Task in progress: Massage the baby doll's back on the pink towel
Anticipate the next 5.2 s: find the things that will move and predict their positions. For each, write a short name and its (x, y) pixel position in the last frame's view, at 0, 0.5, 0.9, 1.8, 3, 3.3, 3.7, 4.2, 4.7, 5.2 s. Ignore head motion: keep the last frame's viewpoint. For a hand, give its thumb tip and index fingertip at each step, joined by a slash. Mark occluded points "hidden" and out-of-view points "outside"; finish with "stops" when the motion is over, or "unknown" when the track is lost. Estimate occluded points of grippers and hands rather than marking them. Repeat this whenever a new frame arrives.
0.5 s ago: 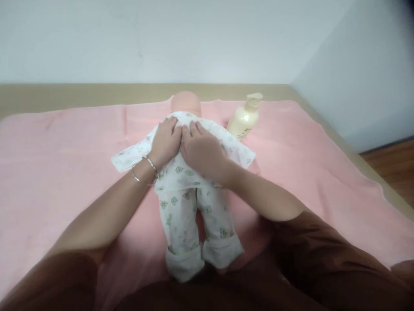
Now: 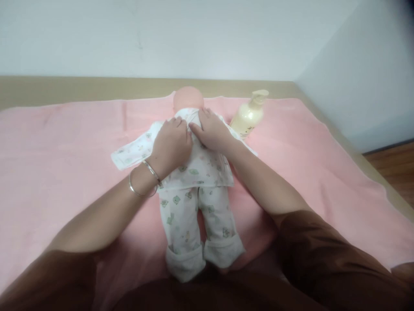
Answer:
left hand: (188, 131)/(189, 134) (183, 127)/(185, 133) (185, 125)/(189, 131) (185, 125)/(187, 119) (186, 124)/(186, 130) (186, 130)/(188, 132) (181, 119)/(182, 126) (187, 128)/(190, 131) (182, 123)/(184, 127) (182, 123)/(184, 127)
right hand: (192, 123)/(198, 116) (192, 128)/(195, 126) (195, 130)/(198, 134) (192, 124)/(200, 119) (193, 121)/(197, 123) (193, 122)/(197, 123) (192, 133)/(193, 129) (195, 125)/(196, 121) (191, 126)/(194, 119) (191, 125)/(194, 120)

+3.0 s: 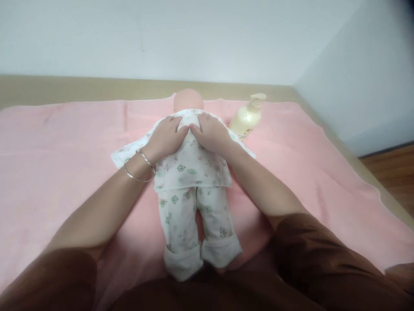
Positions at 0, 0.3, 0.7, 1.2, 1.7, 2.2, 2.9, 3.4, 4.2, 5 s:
right hand: (193, 123)/(196, 124) (192, 123)/(196, 125) (192, 134)/(192, 130) (194, 127)/(196, 123) (191, 127)/(194, 121) (190, 127)/(194, 122) (191, 127)/(196, 130) (187, 134)/(192, 130) (189, 132)/(193, 124) (190, 128)/(194, 123)

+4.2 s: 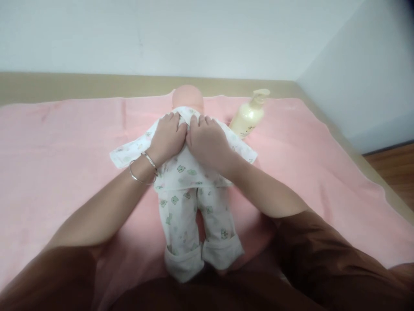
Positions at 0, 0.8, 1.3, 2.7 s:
right hand: (189, 129)/(193, 121) (190, 125)/(194, 120) (192, 120)/(196, 113) (192, 123)/(179, 106)

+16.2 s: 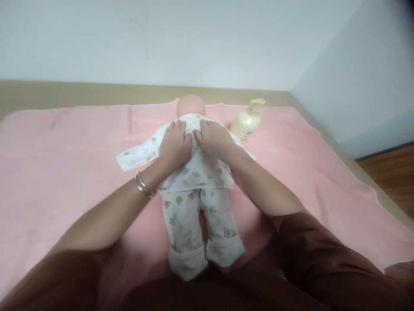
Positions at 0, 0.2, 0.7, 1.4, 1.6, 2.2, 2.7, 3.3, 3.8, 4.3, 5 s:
left hand: (186, 133)/(190, 131) (184, 127)/(185, 135) (188, 137)/(195, 134) (183, 129)/(187, 124) (186, 130)/(187, 126) (187, 130)/(188, 129) (183, 131)/(188, 126) (191, 139)/(192, 128) (184, 129)/(186, 128) (192, 140)/(192, 129) (182, 128)/(185, 127)
right hand: (196, 130)/(199, 131) (194, 138)/(194, 139) (195, 129)/(198, 124) (192, 129)/(194, 124) (192, 127)/(195, 124) (192, 130)/(194, 125) (191, 135)/(194, 124) (196, 126)/(201, 123) (194, 137)/(193, 137) (196, 128)/(198, 126) (193, 136)/(188, 134)

